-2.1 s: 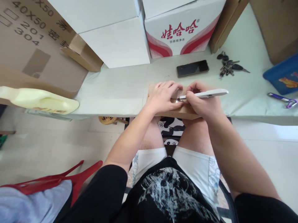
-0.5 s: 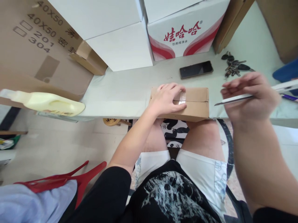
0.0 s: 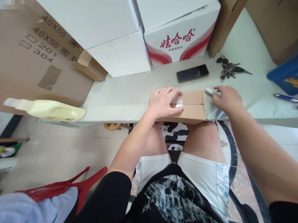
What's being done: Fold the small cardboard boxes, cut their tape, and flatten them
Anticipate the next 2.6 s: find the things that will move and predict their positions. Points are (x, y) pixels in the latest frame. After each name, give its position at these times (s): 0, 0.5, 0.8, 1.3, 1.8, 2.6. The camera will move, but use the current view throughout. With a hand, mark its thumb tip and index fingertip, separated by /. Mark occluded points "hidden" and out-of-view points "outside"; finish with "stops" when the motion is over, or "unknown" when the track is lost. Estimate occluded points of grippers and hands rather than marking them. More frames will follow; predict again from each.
small brown cardboard box: (179, 106) (178, 108) (176, 108) (178, 106) (176, 110) (172, 117)
white utility knife: (214, 94) (224, 103) stops
left hand: (180, 107)/(181, 96) (179, 104)/(181, 96) (163, 96)/(165, 97) (149, 106)/(152, 100) (149, 103)/(158, 104) (154, 118)/(157, 116)
right hand: (212, 97)/(213, 93) (181, 103)/(178, 102) (181, 106)/(179, 104) (183, 109)/(182, 102) (196, 115)/(194, 119) (198, 126)/(193, 131)

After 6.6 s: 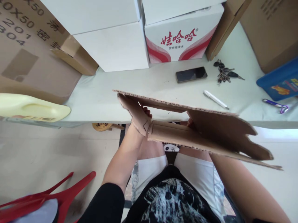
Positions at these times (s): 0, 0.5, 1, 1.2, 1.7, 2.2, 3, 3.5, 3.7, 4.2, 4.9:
small brown cardboard box: hidden (183, 120) (234, 112) outside outside (250, 10) (229, 23) (241, 16) (251, 4) stops

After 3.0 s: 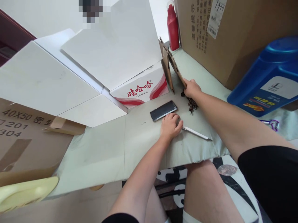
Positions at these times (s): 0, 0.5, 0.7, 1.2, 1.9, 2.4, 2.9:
small brown cardboard box: (176, 69) (180, 66) (179, 61) stops
left hand: (181, 121)/(180, 120) (181, 121)/(180, 120) (180, 121)/(180, 119) (174, 117)/(173, 119) (109, 161)/(109, 155) (107, 163)/(109, 156) (88, 155)/(90, 148)
right hand: (182, 88)/(183, 81) (186, 95)/(188, 83) (184, 105)/(184, 95) (170, 135)/(168, 133) (164, 144)/(165, 147) (104, 157)/(109, 157) (106, 160)/(108, 157)

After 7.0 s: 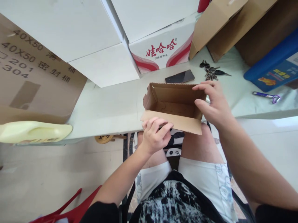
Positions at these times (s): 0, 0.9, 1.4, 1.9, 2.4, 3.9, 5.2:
white utility knife: hidden hidden hidden hidden hidden (213, 101) (231, 80)
left hand: (165, 128)/(172, 125) (156, 106)/(156, 100) (141, 116)/(156, 106) (156, 105)/(144, 96) (156, 104)/(151, 96) (143, 95)/(145, 100) (168, 104)/(171, 86)
right hand: (195, 100)/(191, 91) (182, 105)/(189, 87) (189, 103)/(190, 93) (203, 95)/(203, 89) (191, 115)/(193, 102) (184, 101)/(181, 93) (224, 81)/(224, 82)

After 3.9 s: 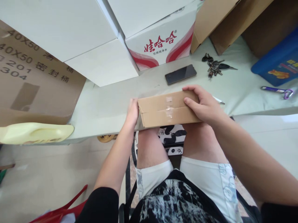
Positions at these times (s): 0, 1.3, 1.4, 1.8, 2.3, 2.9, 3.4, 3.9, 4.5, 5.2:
white utility knife: (216, 99) (237, 75) (259, 68) (205, 73) (186, 76) (183, 82) (180, 85) (181, 83) (182, 84) (183, 81)
small brown cardboard box: (170, 110) (176, 103) (177, 102) (176, 105) stops
left hand: (141, 94)/(144, 99) (167, 103)/(171, 83) (168, 104)/(170, 81) (167, 106)/(169, 81) (168, 106)/(170, 82) (169, 105)/(171, 87) stops
right hand: (185, 100)/(181, 90) (229, 76)/(228, 77) (265, 62)/(259, 61) (189, 71)/(198, 73) (172, 91)/(178, 82) (170, 92)/(171, 92) (171, 94)/(170, 93) (171, 95)/(171, 93) (173, 94)/(172, 92) (174, 93)/(173, 91)

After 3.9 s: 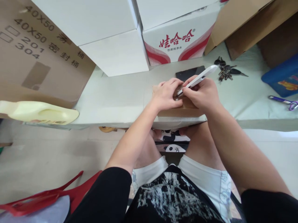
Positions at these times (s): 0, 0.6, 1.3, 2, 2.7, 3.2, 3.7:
white utility knife: (197, 80) (198, 80) (200, 78) (231, 69) (218, 96) (229, 105) (229, 105)
left hand: (179, 101)/(183, 87) (179, 101)/(183, 87) (178, 101)/(183, 86) (178, 101)/(182, 86) (172, 96)/(181, 86) (148, 95)/(148, 98) (159, 108)/(162, 101)
right hand: (183, 92)/(184, 89) (185, 90)/(185, 88) (186, 90)/(186, 88) (210, 76)/(220, 72) (211, 98)/(208, 91) (197, 104)/(206, 95) (206, 111)/(193, 108)

